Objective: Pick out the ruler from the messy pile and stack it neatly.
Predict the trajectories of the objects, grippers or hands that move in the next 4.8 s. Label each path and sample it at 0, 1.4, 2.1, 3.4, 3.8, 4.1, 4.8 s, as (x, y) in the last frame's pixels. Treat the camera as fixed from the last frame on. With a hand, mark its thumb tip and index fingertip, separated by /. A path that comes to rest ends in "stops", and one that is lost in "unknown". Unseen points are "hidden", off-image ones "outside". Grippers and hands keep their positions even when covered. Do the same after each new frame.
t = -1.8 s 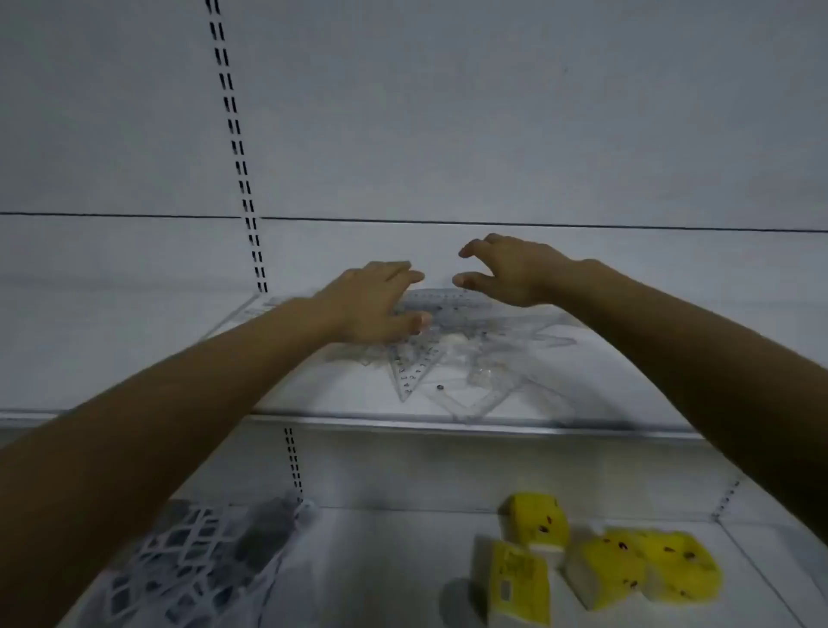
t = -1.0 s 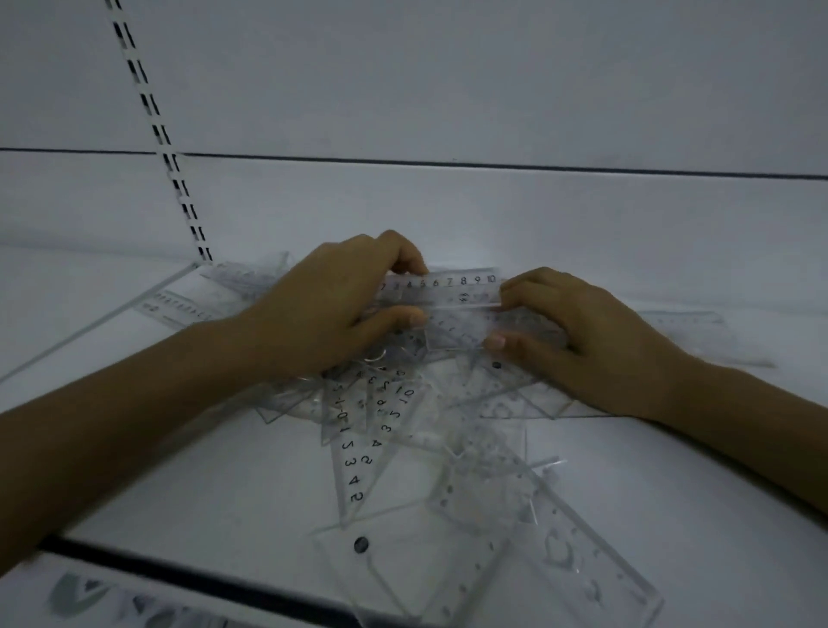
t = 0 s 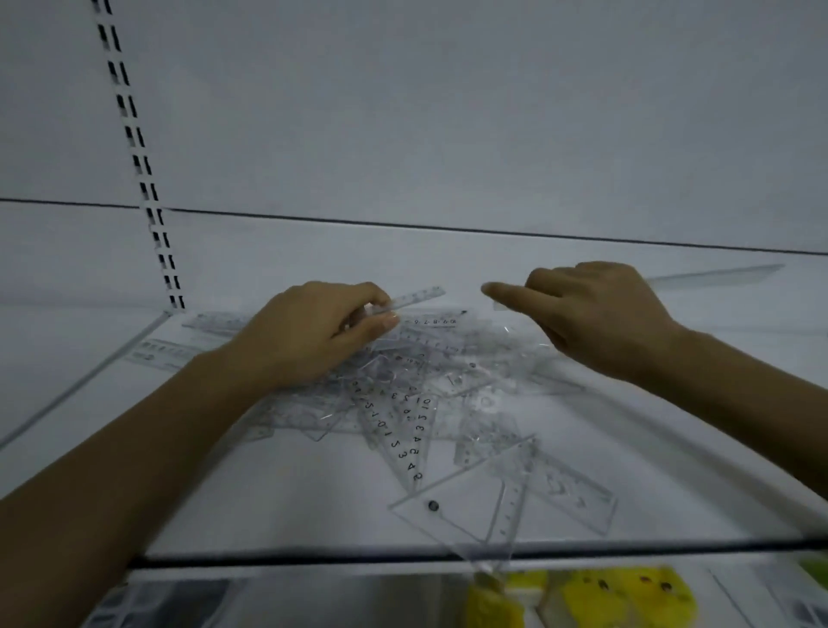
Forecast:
clear straight ruler with bold numbers: (362, 313) (676, 325) (642, 334) (678, 333) (692, 330) (724, 331) (724, 331)
clear straight ruler: (640, 285) outside hidden hidden hidden hidden hidden
left hand: (394, 312)/(395, 301) outside (808, 327)/(781, 305) (784, 353)/(735, 340) (781, 355)/(744, 320) (660, 342)/(628, 292) (468, 343)/(433, 294)
right hand: (551, 301)/(498, 282) (808, 377)/(759, 355) outside/(809, 293) (803, 337)/(782, 326) (817, 339)/(794, 324) (719, 351)/(699, 340) (484, 351)/(476, 332)

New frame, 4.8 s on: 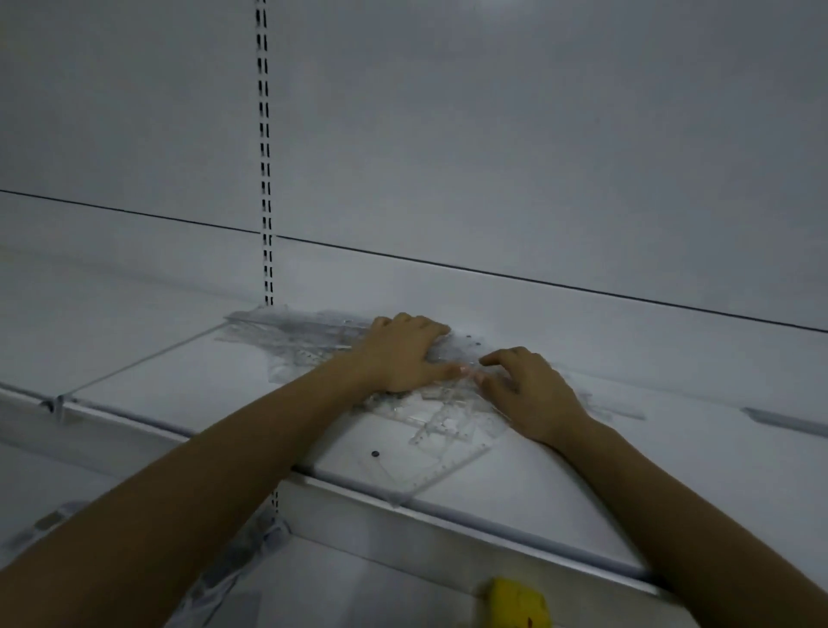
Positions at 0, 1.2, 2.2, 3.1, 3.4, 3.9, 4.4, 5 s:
clear straight ruler: hidden (450, 302) (650, 381) (716, 408) (809, 395) (793, 427) outside outside
clear straight ruler: hidden (542, 327) outside outside outside hidden hidden hidden
left hand: (464, 365)/(450, 322) (464, 299)/(479, 277) outside/(791, 398) outside/(815, 417) (811, 398)/(807, 364) (783, 415)/(763, 407) (779, 413)/(737, 410) (669, 478)/(583, 389)
right hand: (477, 374)/(480, 360) (548, 307)/(543, 320) outside outside outside outside outside (627, 433)/(611, 393)

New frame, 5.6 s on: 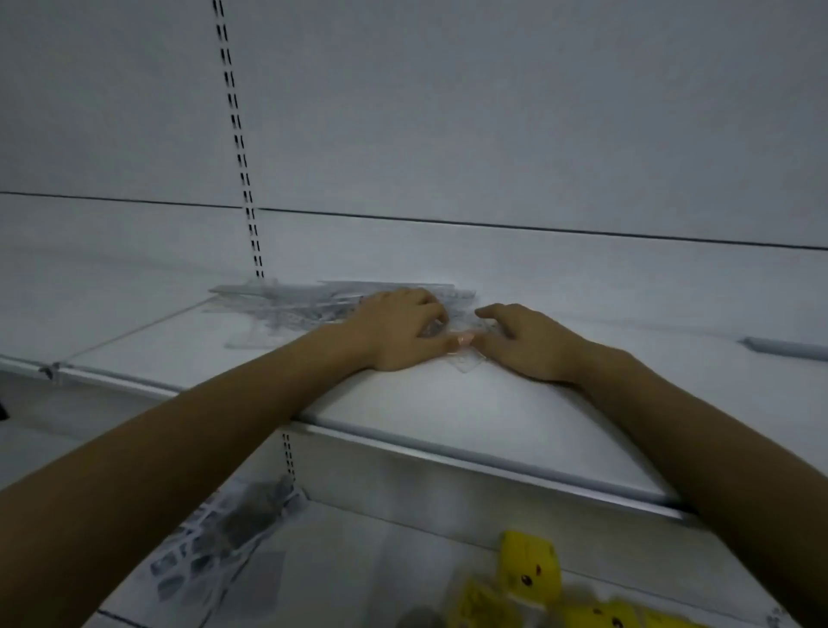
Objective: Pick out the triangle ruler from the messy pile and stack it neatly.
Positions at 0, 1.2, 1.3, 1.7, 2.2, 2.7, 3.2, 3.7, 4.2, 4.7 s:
clear straight ruler with cutouts: hidden (414, 261) (421, 264) (437, 284) (552, 314) (624, 294) (698, 260) (789, 301) outside outside
clear triangle ruler: hidden hidden hidden (549, 333) (596, 359) (613, 351) (639, 337) stops
left hand: (469, 335)/(443, 331) (450, 250)/(434, 246) (455, 266)/(441, 246) (491, 310)/(515, 253) (613, 319)/(615, 279) (711, 298)/(687, 265) (689, 278)/(685, 237) (748, 305)/(736, 334) (690, 333)/(696, 304) (717, 349)/(692, 332)
right hand: (464, 332)/(474, 307) (524, 285)/(519, 286) (524, 288)/(530, 271) (560, 283)/(553, 269) (632, 336)/(627, 327) (670, 349)/(648, 328) (810, 235)/(790, 249) (764, 334)/(740, 297) outside outside

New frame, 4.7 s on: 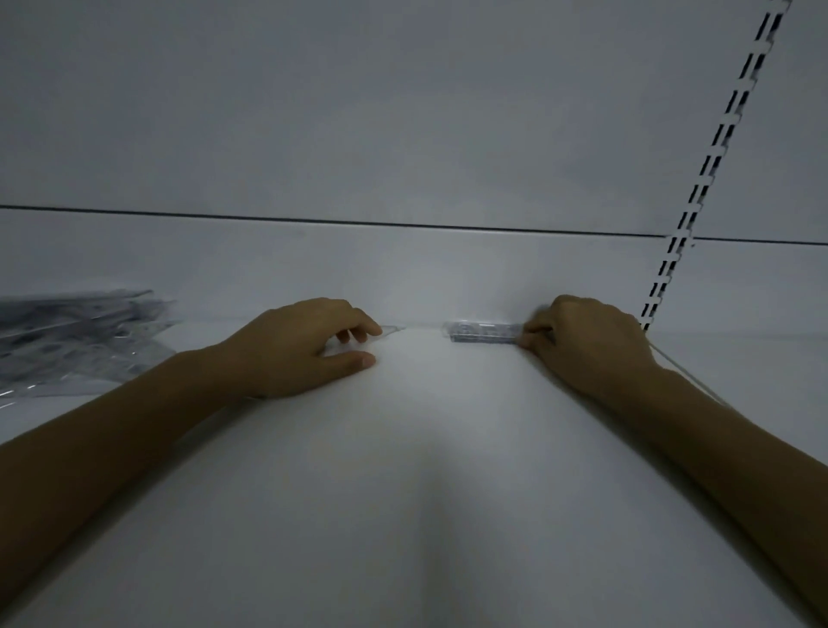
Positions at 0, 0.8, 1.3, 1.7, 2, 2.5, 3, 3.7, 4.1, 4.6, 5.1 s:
clear straight ruler: hidden hidden hidden hidden hidden (322, 316) (298, 303) (286, 268) (288, 270) (274, 239) (523, 292)
clear triangle ruler with black dot: hidden hidden hidden hidden hidden hidden hidden outside outside outside (348, 350)
left hand: (371, 355)/(386, 329) (346, 327)/(355, 297) (46, 365)/(81, 333) (27, 369)/(56, 344) (38, 368)/(74, 333) (29, 378)/(49, 264) (37, 349)/(71, 319) (8, 319)/outside outside outside (376, 376)/(326, 330)
right hand: (518, 323)/(525, 327) (391, 324)/(390, 294) (62, 309)/(126, 298) (70, 379)/(149, 357) (81, 366)/(136, 360) (114, 338)/(157, 302) (96, 311)/(151, 288) (84, 265)/(126, 290) (84, 263)/(130, 292) (105, 221)/(125, 216) (514, 295)/(509, 290)

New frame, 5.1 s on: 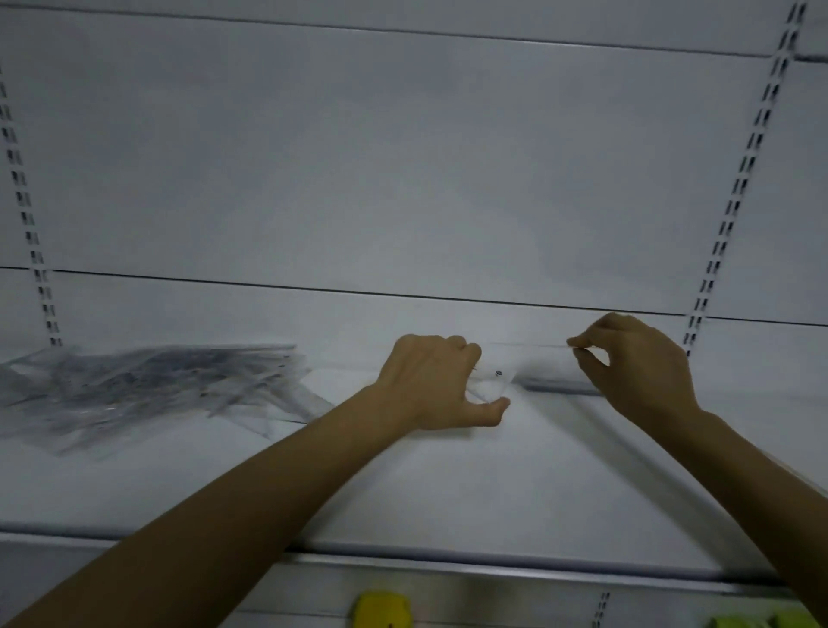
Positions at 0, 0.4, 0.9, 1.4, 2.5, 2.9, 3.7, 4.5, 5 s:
clear straight ruler: (569, 355) (596, 370) (588, 384) stops
clear triangle ruler with black dot: (476, 386) (492, 375) (486, 377) (506, 373) (550, 434) (553, 436) (546, 436) stops
clear triangle ruler: hidden hidden hidden hidden hidden hidden hidden (216, 385) (199, 331)
left hand: (507, 401)/(457, 372) (531, 387)/(492, 359) (529, 389)/(494, 357) (532, 391)/(518, 348) (495, 369)/(489, 367) (503, 390)/(494, 390) (200, 425)/(209, 373) (213, 374)/(238, 370) (187, 326)/(210, 327)
right hand: (581, 354)/(577, 350) (615, 370)/(606, 365) (587, 374)/(590, 383) (555, 378)/(546, 350) (572, 453)/(542, 413) (568, 453)/(551, 435) (266, 402)/(290, 390) (273, 396)/(289, 375) (312, 361)/(322, 352)

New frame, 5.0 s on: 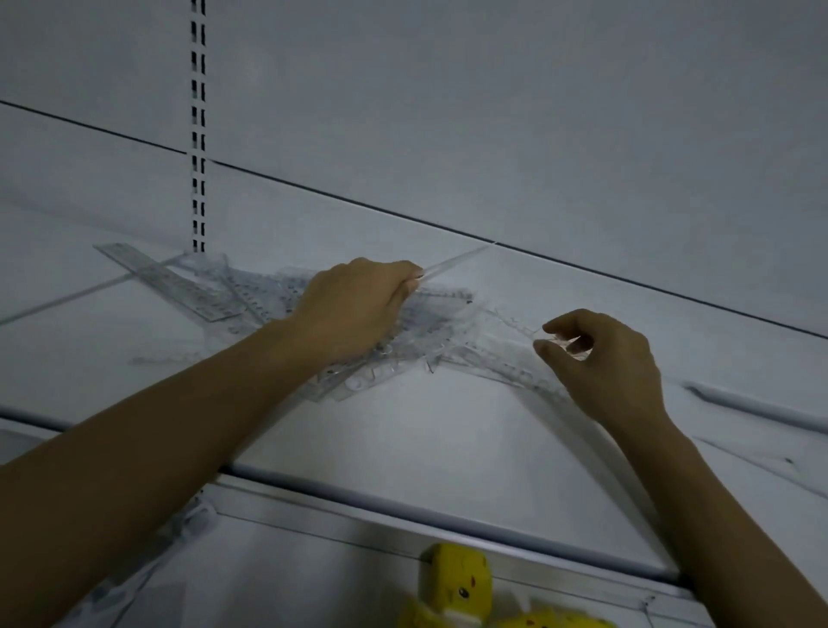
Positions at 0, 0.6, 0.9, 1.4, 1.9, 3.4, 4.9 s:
clear triangle ruler: (417, 278) (406, 279) (445, 289) (676, 312) (721, 359) (816, 348) (788, 464)
clear straight ruler: (550, 339) (562, 314) (564, 299) outside outside outside outside
left hand: (415, 271)/(419, 274) (423, 276)/(405, 275) (469, 294)/(439, 282) (711, 323)/(670, 304) (760, 373)/(711, 341) (813, 346)/(792, 358) (768, 345)/(689, 337)
right hand: (539, 338)/(545, 328) (582, 312)/(577, 287) (583, 308)/(563, 286) outside (821, 378)/(807, 368) (818, 396)/(801, 390) (808, 483)/(761, 443)

